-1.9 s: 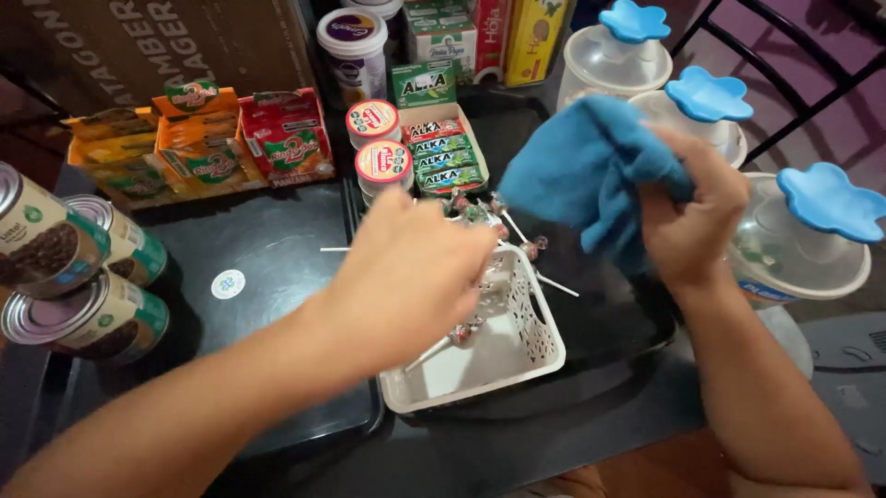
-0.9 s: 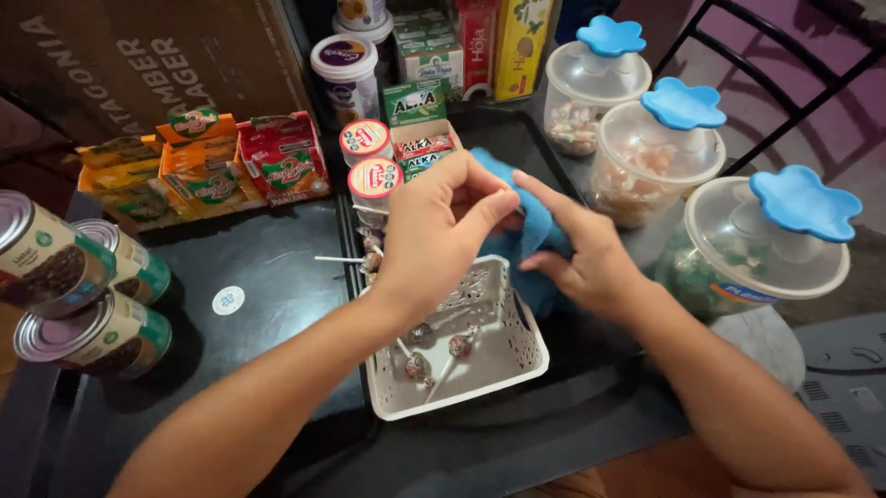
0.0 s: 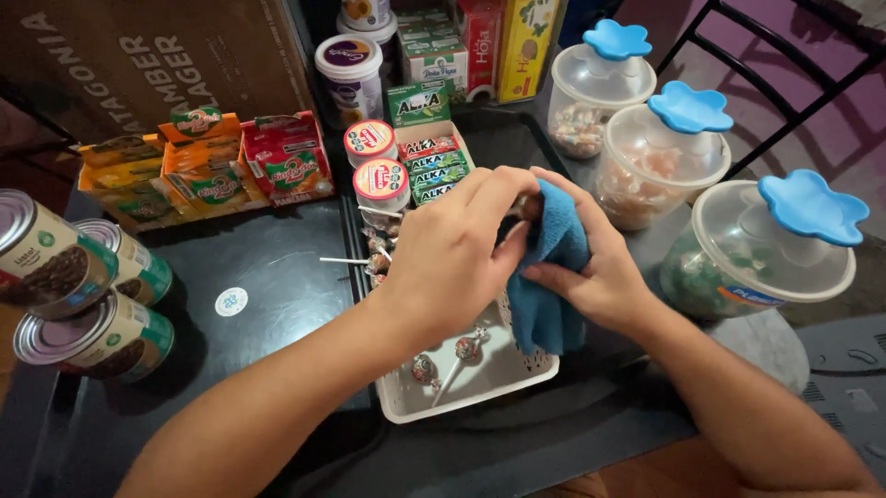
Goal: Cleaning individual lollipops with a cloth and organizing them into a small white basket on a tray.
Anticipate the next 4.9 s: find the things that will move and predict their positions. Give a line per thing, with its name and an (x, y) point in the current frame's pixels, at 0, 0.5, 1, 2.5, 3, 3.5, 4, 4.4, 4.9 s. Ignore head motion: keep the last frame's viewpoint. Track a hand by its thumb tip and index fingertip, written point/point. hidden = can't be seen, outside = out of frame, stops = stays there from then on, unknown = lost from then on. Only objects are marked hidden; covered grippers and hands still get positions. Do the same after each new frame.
blue cloth: (551, 270) (554, 236) (586, 210) (566, 263) (585, 265) (634, 204) (576, 281) (582, 272) (556, 225)
wrapped lollipop: (526, 206) (494, 203) (452, 284) hidden hidden hidden hidden hidden hidden
wrapped lollipop: hidden hidden hidden hidden hidden hidden hidden (440, 232) (530, 198)
left hand: (523, 224)/(535, 187) (519, 207)/(523, 190) (468, 292)/(471, 298) (541, 241)/(534, 193) (565, 237)/(544, 212) (481, 288)/(464, 286) (404, 230)/(410, 228) (424, 242)/(427, 237) (527, 209)/(520, 220)
right hand: (518, 270)/(543, 170) (560, 237)/(567, 170) (592, 186)/(600, 151) (558, 222)/(542, 178) (617, 265)/(573, 140) (627, 167)/(648, 118) (545, 248)/(552, 232) (554, 209)/(578, 200) (640, 176)/(573, 170)

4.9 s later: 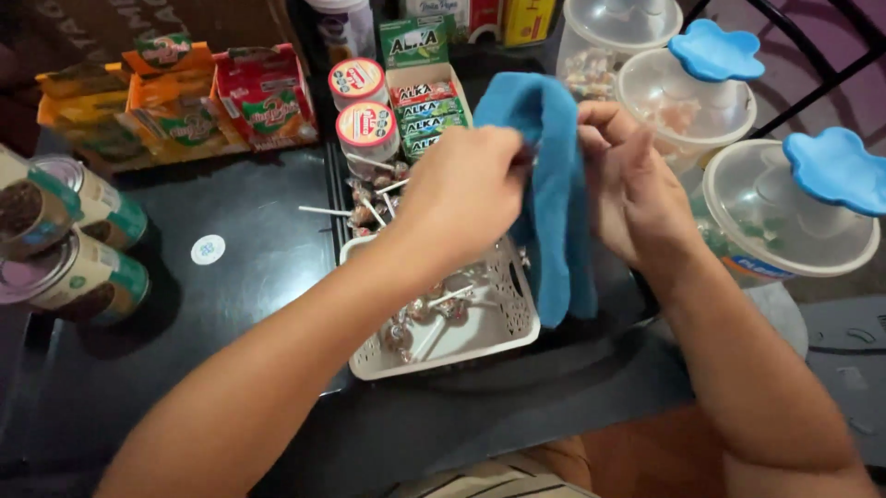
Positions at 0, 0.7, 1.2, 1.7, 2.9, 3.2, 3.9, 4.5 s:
blue cloth: (551, 187) (613, 231) (680, 156) (582, 200) (558, 213) (571, 186) (641, 157) (585, 217)
wrapped lollipop: (525, 155) (576, 141) (521, 220) (481, 278) stops
wrapped lollipop: hidden hidden hidden hidden (556, 136) (585, 130) hidden hidden
left hand: (519, 167)/(512, 179) (569, 146)/(587, 95) (481, 228)/(461, 194) (451, 182)/(455, 192) (558, 125)/(552, 124) (566, 154)/(570, 150) (466, 274)/(430, 238) (500, 202)/(496, 190)
right hand: (650, 131)/(575, 125) (587, 157)/(592, 101) (745, 80)/(781, 36) (614, 144)/(568, 119) (544, 170)/(556, 95) (587, 134)/(605, 64) (661, 106)/(697, 38) (586, 144)/(571, 115)

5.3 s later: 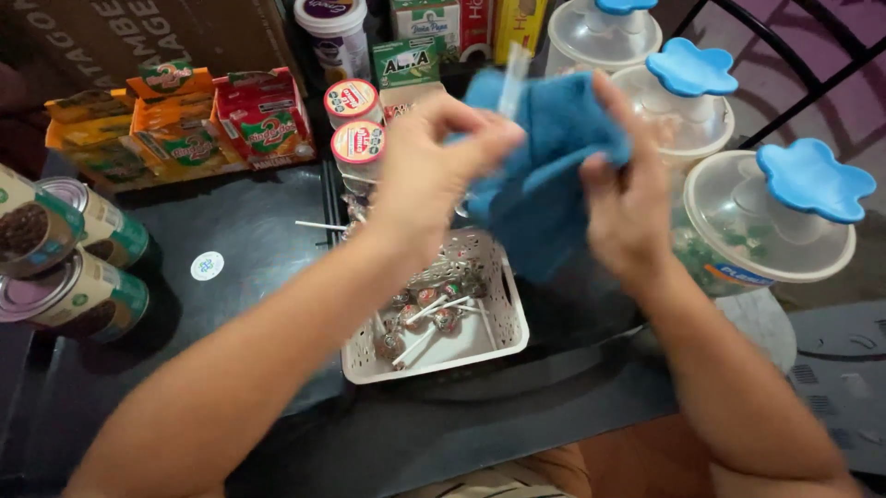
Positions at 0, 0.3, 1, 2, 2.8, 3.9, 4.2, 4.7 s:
blue cloth: (547, 159) (555, 157) (582, 169) (534, 174) (567, 232) (571, 232) (563, 226) (554, 224)
wrapped lollipop: (508, 111) (562, 175) hidden hidden hidden hidden hidden hidden
wrapped lollipop: hidden hidden hidden (535, 187) (580, 134) hidden hidden hidden
left hand: (520, 134)/(492, 137) (568, 167)/(521, 122) (471, 233)/(465, 238) (558, 165)/(558, 162) (579, 162)/(579, 116) (407, 194)/(401, 189) (430, 173)/(410, 177) (543, 188)/(531, 179)
right hand: (592, 157)/(602, 84) (575, 178)/(571, 131) (634, 154)/(622, 132) (542, 176)/(551, 93) (570, 167)/(583, 110) (573, 141)/(569, 118) (557, 161)/(556, 118) (556, 167)/(565, 101)

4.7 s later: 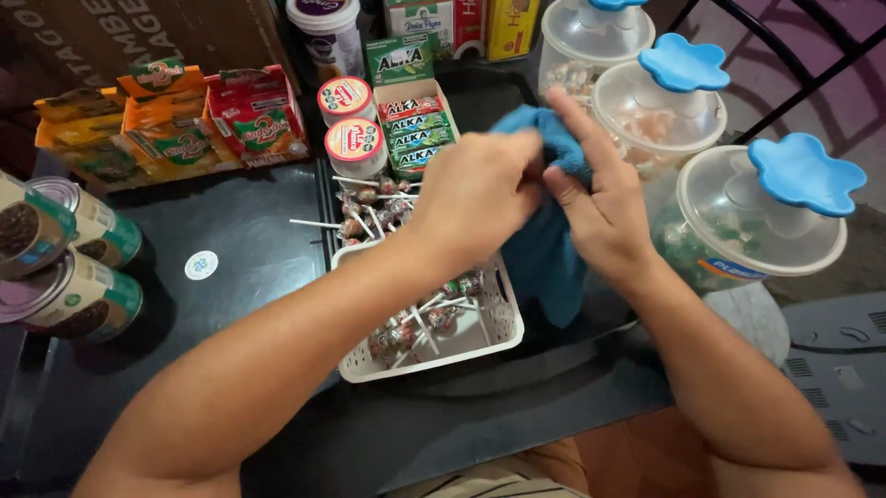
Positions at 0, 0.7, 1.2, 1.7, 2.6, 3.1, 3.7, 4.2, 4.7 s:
blue cloth: (547, 221) (567, 202) (593, 254) (591, 307) (568, 267) (552, 263) (475, 259) (459, 251) (488, 277)
small white basket: (431, 308) (431, 308) (431, 308) (427, 281) (249, 285) stops
wrapped lollipop: (533, 169) (446, 163) hidden hidden hidden hidden hidden hidden hidden
green-wrapped lollipop: hidden hidden hidden hidden (375, 280) (414, 269) (446, 259) (453, 272) (335, 250)
left hand: (536, 186)/(524, 177) (472, 163)/(433, 164) (384, 390)/(376, 208) (392, 381)/(359, 233) (278, 374)/(225, 371) (430, 292)/(443, 275) (460, 255)/(466, 251) (468, 277)/(464, 254) (349, 262)/(339, 229)
right hand: (548, 165)/(557, 99) (569, 159)/(601, 84) (547, 178)/(546, 158) (501, 235)/(500, 198) (526, 204)/(514, 178) (522, 196)/(506, 176) (472, 266)/(455, 223) (465, 297)/(451, 213) (499, 243)/(488, 258)

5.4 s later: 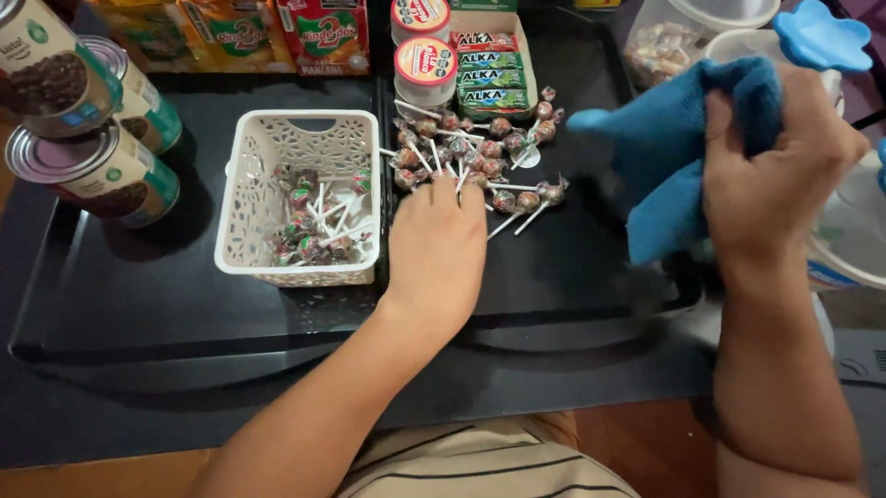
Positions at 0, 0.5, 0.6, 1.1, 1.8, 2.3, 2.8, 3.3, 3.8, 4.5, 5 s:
blue cloth: (678, 145) (604, 211) (601, 207) (557, 207) (551, 231) (608, 214) (602, 217) (527, 203) (579, 225) (532, 221) (635, 192)
red-wrapped lollipop: hidden (486, 198) (503, 182) (519, 209) (519, 191) (419, 188) (331, 186) stops
wrapped lollipop: hidden hidden hidden hidden hidden (493, 205) (516, 222) (539, 238) (559, 203) (386, 120) hidden
left hand: (457, 226)/(469, 210) (506, 216)/(487, 203) (497, 195)/(505, 165) (526, 209)/(537, 200) (545, 209)/(526, 193) (347, 170)/(319, 164) (488, 219)/(488, 217) (536, 211)/(540, 226) (555, 231)/(550, 224) (403, 119)/(401, 112) (490, 241)/(505, 242)
right hand: (710, 89)/(740, 89) (597, 166)/(582, 128) (598, 151)/(592, 118) (546, 217)/(530, 192) (540, 231)/(540, 194) (614, 161)/(631, 153) (593, 169)/(584, 143) (550, 230)/(505, 190) (555, 207)/(574, 161) (541, 228)/(524, 198) (647, 124)/(657, 84)

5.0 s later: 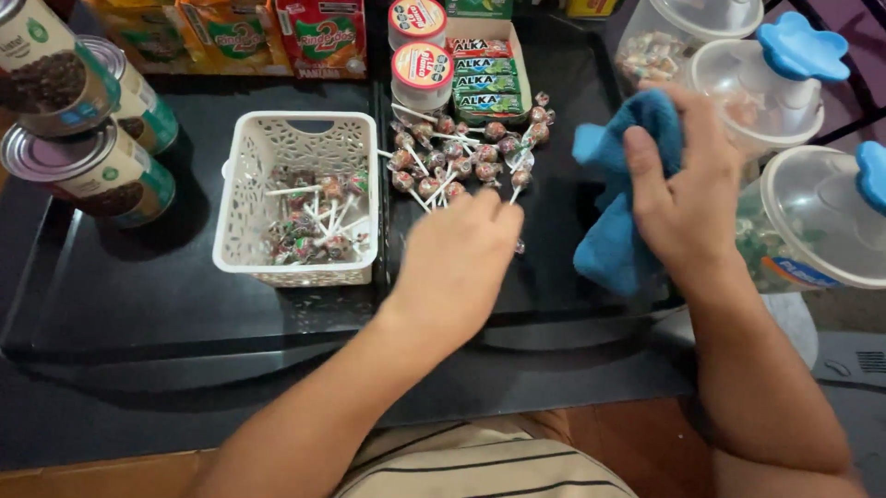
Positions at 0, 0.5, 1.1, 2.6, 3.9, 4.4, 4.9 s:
blue cloth: (626, 194) (554, 207) (549, 241) (622, 208) (540, 245) (541, 266) (581, 219)
wrapped lollipop: (516, 245) hidden hidden (341, 172) (341, 172) (341, 172) hidden
wrapped lollipop: hidden hidden hidden hidden (527, 198) (496, 189) hidden
left hand: (485, 242)/(500, 242) (524, 229)/(526, 219) (527, 225)/(520, 200) (523, 250)/(502, 235) (526, 226)/(520, 237) (487, 182)/(493, 167) (323, 200)/(328, 155)
right hand: (637, 129)/(647, 91) (542, 228)/(514, 221) (550, 220)/(520, 161) (605, 145)/(608, 131) (547, 204)/(516, 141) (549, 231)/(559, 235) (610, 157)/(621, 175)

